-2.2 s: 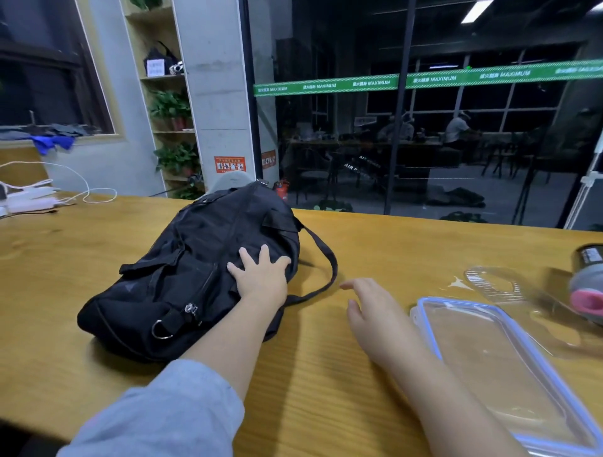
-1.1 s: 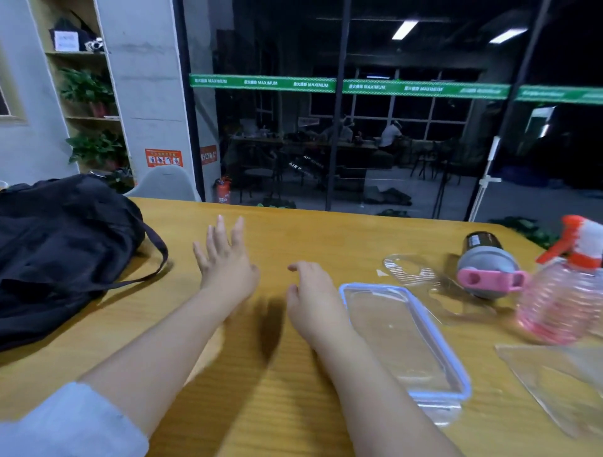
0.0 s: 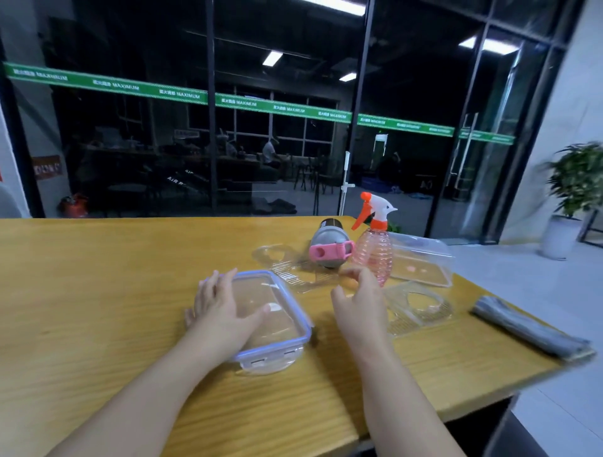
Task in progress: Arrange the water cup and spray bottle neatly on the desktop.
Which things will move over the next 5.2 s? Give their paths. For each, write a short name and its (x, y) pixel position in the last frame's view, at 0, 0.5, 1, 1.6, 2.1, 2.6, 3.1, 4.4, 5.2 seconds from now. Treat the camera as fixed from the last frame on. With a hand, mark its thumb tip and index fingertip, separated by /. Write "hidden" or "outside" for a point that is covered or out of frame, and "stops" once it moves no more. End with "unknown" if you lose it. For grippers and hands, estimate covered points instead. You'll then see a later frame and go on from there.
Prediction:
pink spray bottle: (373, 247) (373, 247) (373, 247) (371, 250) (319, 212) (169, 239) (126, 256) (23, 233) (23, 233)
left hand: (268, 299)/(232, 261) (268, 297)/(241, 260) (257, 299)/(249, 272) (250, 290)/(249, 273) (239, 278)/(232, 253) (162, 283)/(141, 257) (100, 278)/(90, 252) (82, 268)/(74, 243) unknown
right hand: (338, 287)/(341, 269) (355, 272)/(368, 252) (367, 266)/(383, 249) (371, 222)/(371, 223) (313, 175)/(323, 186) (141, 208)/(156, 204) (91, 215)/(109, 218) (154, 249)/(150, 228) (317, 266)/(327, 217)

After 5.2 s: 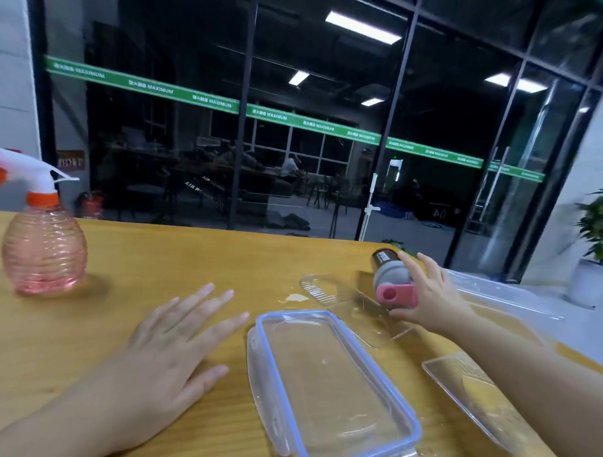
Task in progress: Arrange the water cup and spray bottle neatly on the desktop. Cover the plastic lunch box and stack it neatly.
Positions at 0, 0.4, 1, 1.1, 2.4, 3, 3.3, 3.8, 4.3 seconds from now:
shaker cup with gray and pink lid: (392, 276) (388, 276) (367, 246) (340, 237) (115, 219) (103, 225) stops
right hand: (386, 311)/(401, 250) (382, 306)/(379, 254) (366, 282)/(361, 243) (339, 275)/(337, 231) (95, 158)/(119, 171) (101, 163)/(158, 176) (184, 205)/(227, 197) (388, 312)/(388, 284) (395, 347)/(387, 353)

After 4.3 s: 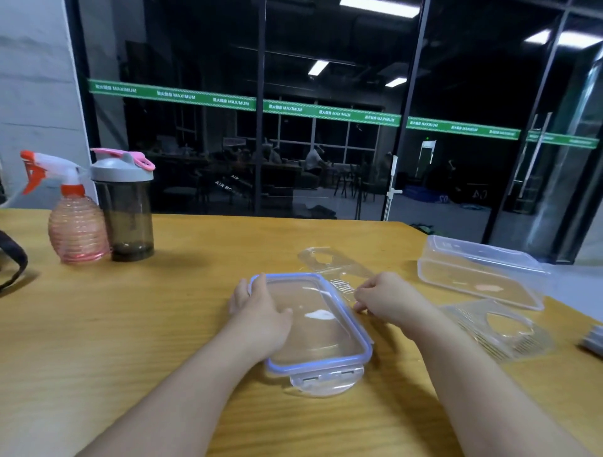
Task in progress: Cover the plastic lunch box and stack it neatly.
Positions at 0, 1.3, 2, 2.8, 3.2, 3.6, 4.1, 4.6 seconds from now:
clear lunch box lid with blue rim: (311, 325) (302, 322) (305, 303) (361, 298) (363, 289) (365, 281) (367, 271) (397, 313)
gray cloth: (594, 339) (594, 339) (594, 339) (594, 339) outside outside (475, 307) (489, 347)
left hand: (287, 301)/(258, 266) (284, 386)/(324, 309) (314, 336)/(341, 318) (356, 346)/(377, 306) unknown
right hand: (366, 297)/(363, 305) (350, 288)/(340, 290) (357, 284)/(346, 283) (491, 304)/(483, 295) outside unknown

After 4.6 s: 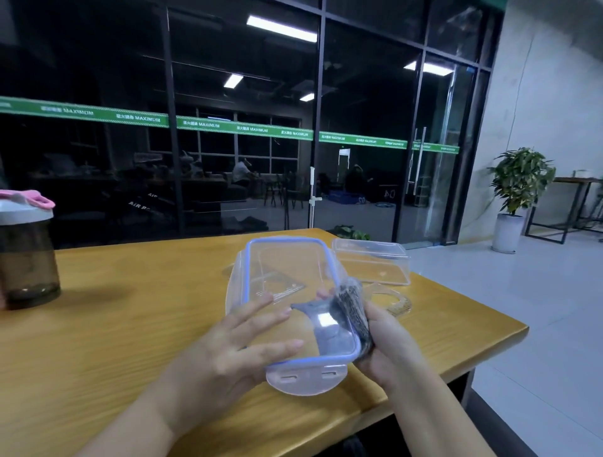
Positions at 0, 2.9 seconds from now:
clear lunch box lid with blue rim: (294, 306) (200, 259)
gray cloth: (339, 316) (491, 319)
left hand: (274, 351)/(299, 337) (180, 287)/(179, 256)
right hand: (340, 289)/(316, 294) (439, 293)/(441, 293)

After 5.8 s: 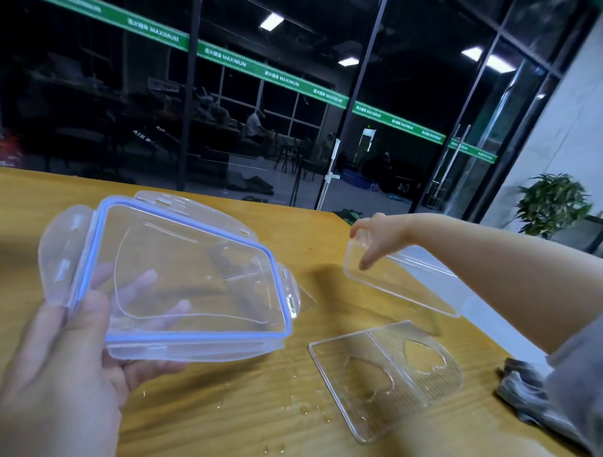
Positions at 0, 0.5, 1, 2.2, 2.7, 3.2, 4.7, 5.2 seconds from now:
clear lunch box lid with blue rim: hidden hidden (87, 237) (154, 230) (145, 239) (150, 239) outside hidden
clear plastic lunch box base: (405, 273) (345, 212) (187, 235) (207, 275) (200, 303) (183, 291) outside hidden
right hand: (357, 267)/(349, 236) (316, 254)/(293, 163) (52, 332)/(56, 249) (94, 336)/(123, 245) outside/(62, 247) (263, 245)/(287, 187) unknown

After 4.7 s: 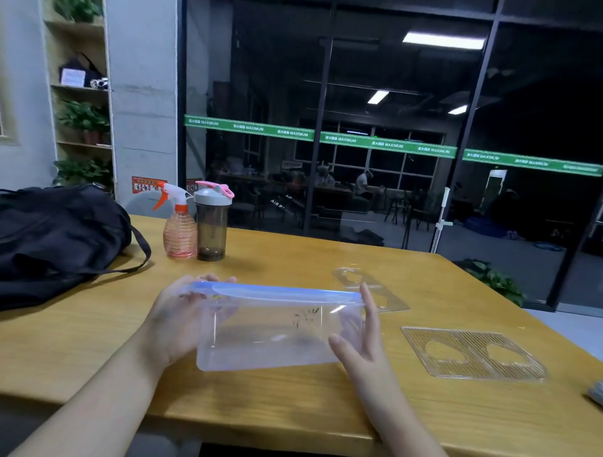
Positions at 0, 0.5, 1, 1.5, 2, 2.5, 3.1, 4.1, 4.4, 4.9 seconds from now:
clear lunch box lid with blue rim: (278, 294) (259, 319) (264, 322) (266, 322) (272, 319) (265, 325) (265, 327) (265, 323) (271, 325) (269, 326)
clear plastic lunch box base: (280, 332) (260, 365) (263, 369) stops
left hand: (221, 283)/(211, 286) (150, 271)/(173, 283) (214, 307)/(201, 284) (214, 306)/(199, 282) (213, 322)/(212, 290) (195, 329)/(205, 301) (220, 388)/(235, 324) (252, 286)/(252, 303) (274, 288)/(257, 297) (271, 284)/(251, 303)
right hand: (327, 342)/(356, 283) (300, 374)/(321, 324) (306, 360)/(339, 308) (322, 364)/(344, 305) (326, 354)/(343, 306) (313, 377)/(323, 318) (310, 376)/(313, 336) (306, 301)/(302, 307) (277, 283)/(290, 288) (283, 285)/(298, 299)

